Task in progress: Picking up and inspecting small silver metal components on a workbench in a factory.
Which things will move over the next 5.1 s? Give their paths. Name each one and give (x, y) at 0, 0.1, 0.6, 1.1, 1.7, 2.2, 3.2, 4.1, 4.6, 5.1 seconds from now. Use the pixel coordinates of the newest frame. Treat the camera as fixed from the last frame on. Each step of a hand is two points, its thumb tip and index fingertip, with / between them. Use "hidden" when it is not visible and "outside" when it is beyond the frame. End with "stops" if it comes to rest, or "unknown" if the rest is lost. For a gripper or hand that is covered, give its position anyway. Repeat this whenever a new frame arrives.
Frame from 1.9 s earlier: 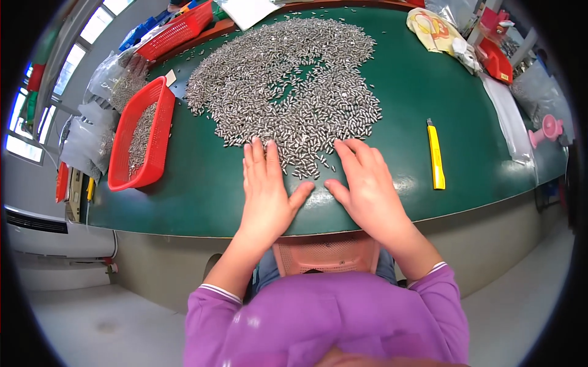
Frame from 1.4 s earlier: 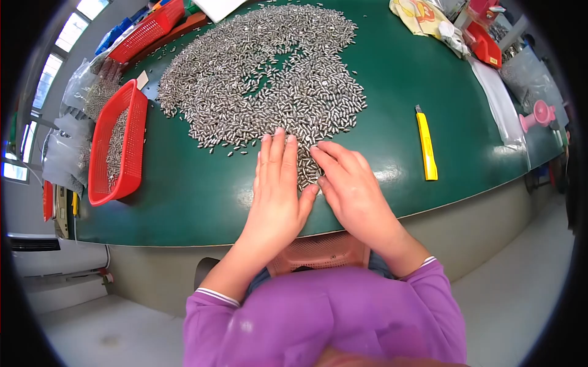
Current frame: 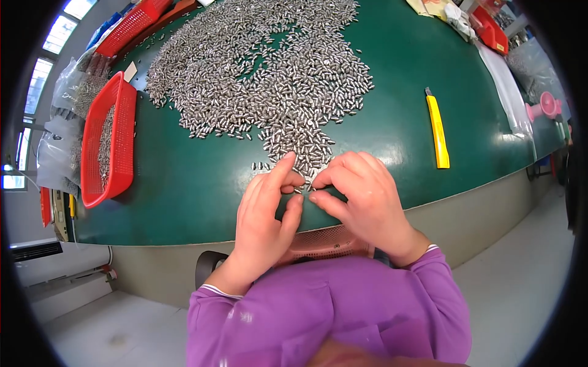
bunch of small silver metal components: (304, 188) (305, 189) (308, 191) (302, 190) (300, 189) (301, 191) (304, 194) (305, 195) (304, 196) (307, 201)
left hand: (296, 196)/(293, 152) (297, 197)/(298, 152) (295, 198)/(295, 154) (292, 198)/(280, 145) (289, 197)/(279, 147) (289, 200)/(285, 151) (293, 203)/(276, 153) (297, 204)/(287, 149) (295, 203)/(288, 154) (296, 207)/(293, 161)

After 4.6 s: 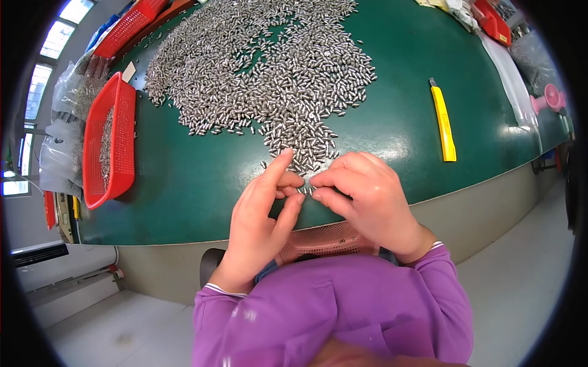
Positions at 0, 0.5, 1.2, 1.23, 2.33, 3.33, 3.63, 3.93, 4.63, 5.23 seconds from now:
left hand: (297, 198)/(289, 148) (299, 203)/(294, 155) (300, 203)/(298, 155) (300, 203)/(297, 155) (299, 204)/(297, 150) (296, 204)/(292, 147) (297, 203)/(292, 147) (298, 202)/(291, 147) (308, 228)/(310, 170) (286, 193)/(281, 144)
right hand: (319, 198)/(322, 185) (320, 196)/(326, 189) (324, 197)/(329, 192) (324, 196)/(330, 192) (328, 189)/(324, 183) (327, 188)/(329, 181) (325, 192)/(322, 186) (325, 195)/(319, 187) (333, 213)/(330, 196) (368, 159)/(372, 150)

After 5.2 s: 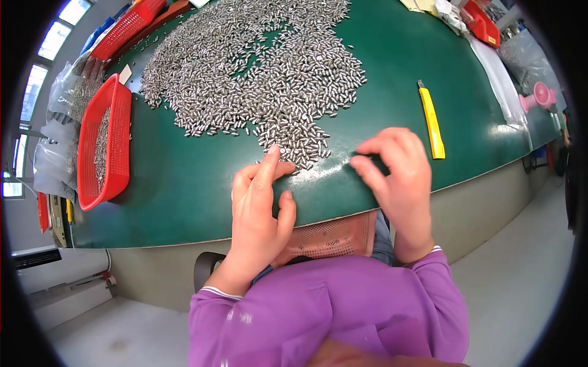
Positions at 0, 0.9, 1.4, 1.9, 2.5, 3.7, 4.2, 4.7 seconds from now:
small silver metal component: hidden hidden hidden hidden hidden (305, 216) (305, 214) (308, 197)
left hand: (282, 192)/(278, 143) (293, 191)/(281, 141) (292, 186)/(283, 137) (289, 188)/(272, 138) (298, 191)/(280, 140) (286, 196)/(268, 143) (275, 190)/(267, 143) (300, 202)/(283, 147)
right hand: (361, 158)/(365, 149) (317, 184)/(316, 176) (315, 182)/(317, 172) (313, 194)/(311, 183) (314, 188)/(320, 180) (326, 183)/(318, 171) (317, 215)/(312, 208) (317, 199)/(312, 192)

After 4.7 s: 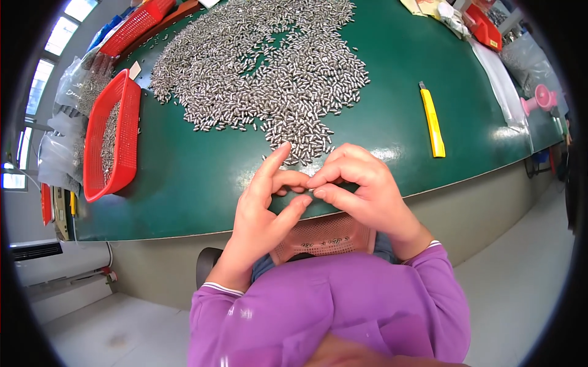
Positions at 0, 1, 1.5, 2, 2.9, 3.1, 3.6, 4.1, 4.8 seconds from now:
small silver metal component: (311, 190) (306, 188) (306, 187) (306, 188) (457, 108) stops
left hand: (303, 197)/(287, 142) (297, 189)/(280, 140) (297, 190)/(279, 140) (296, 189)/(281, 138) (296, 188)/(284, 140) (298, 188)/(283, 143) (282, 179)/(262, 135) (293, 180)/(280, 133) (298, 182)/(291, 134)
right hand: (319, 193)/(315, 186) (316, 187)/(316, 181) (316, 188)/(317, 179) (310, 192)/(318, 181) (459, 109)/(462, 107) (456, 112)/(459, 108) (376, 159)/(375, 148) (319, 171)/(317, 162) (320, 181)/(327, 173)

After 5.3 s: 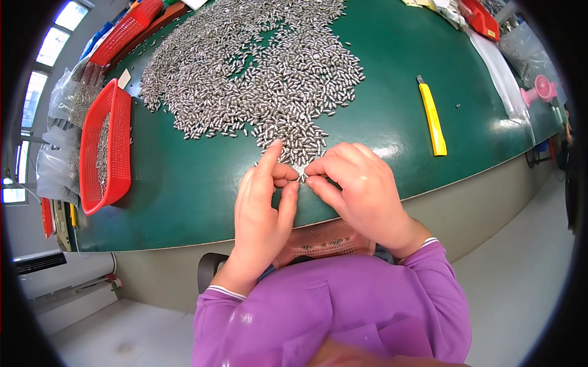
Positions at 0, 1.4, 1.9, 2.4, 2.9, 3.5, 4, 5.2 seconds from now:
left hand: (291, 185)/(278, 140) (291, 190)/(278, 146) (293, 194)/(285, 148) (290, 187)/(279, 148) (283, 189)/(266, 143) (282, 192)/(266, 144) (281, 189)/(286, 156) (287, 193)/(279, 146)

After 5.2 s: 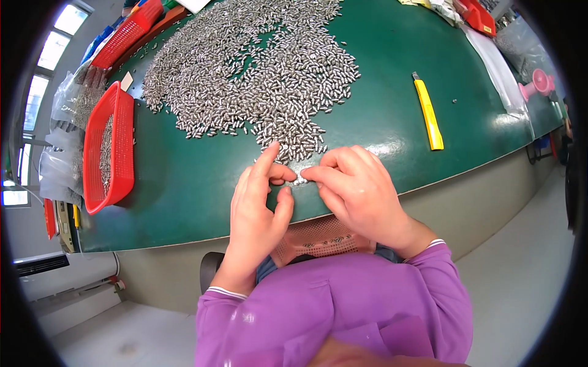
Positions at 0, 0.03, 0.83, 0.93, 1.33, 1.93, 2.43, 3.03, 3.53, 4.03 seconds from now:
bunch of small silver metal components: hidden hidden (303, 158) (305, 172) (303, 174) (301, 179) (303, 185) (305, 189) (300, 190) (299, 188)
left hand: (287, 190)/(278, 144) (287, 191)/(280, 144) (294, 180)/(284, 134) (297, 180)/(290, 135) (294, 184)/(290, 138) (289, 186)/(285, 141) (290, 189)/(288, 144) (293, 191)/(298, 150) (289, 196)/(284, 151) (293, 199)/(286, 150)
right hand: (324, 185)/(314, 175) (324, 187)/(314, 177) (326, 166)/(320, 152) (320, 172)/(313, 161) (317, 176)/(316, 166) (316, 178)/(313, 172) (316, 183)/(320, 177) (320, 192)/(318, 183) (326, 188)/(317, 185) (318, 189)/(313, 178)

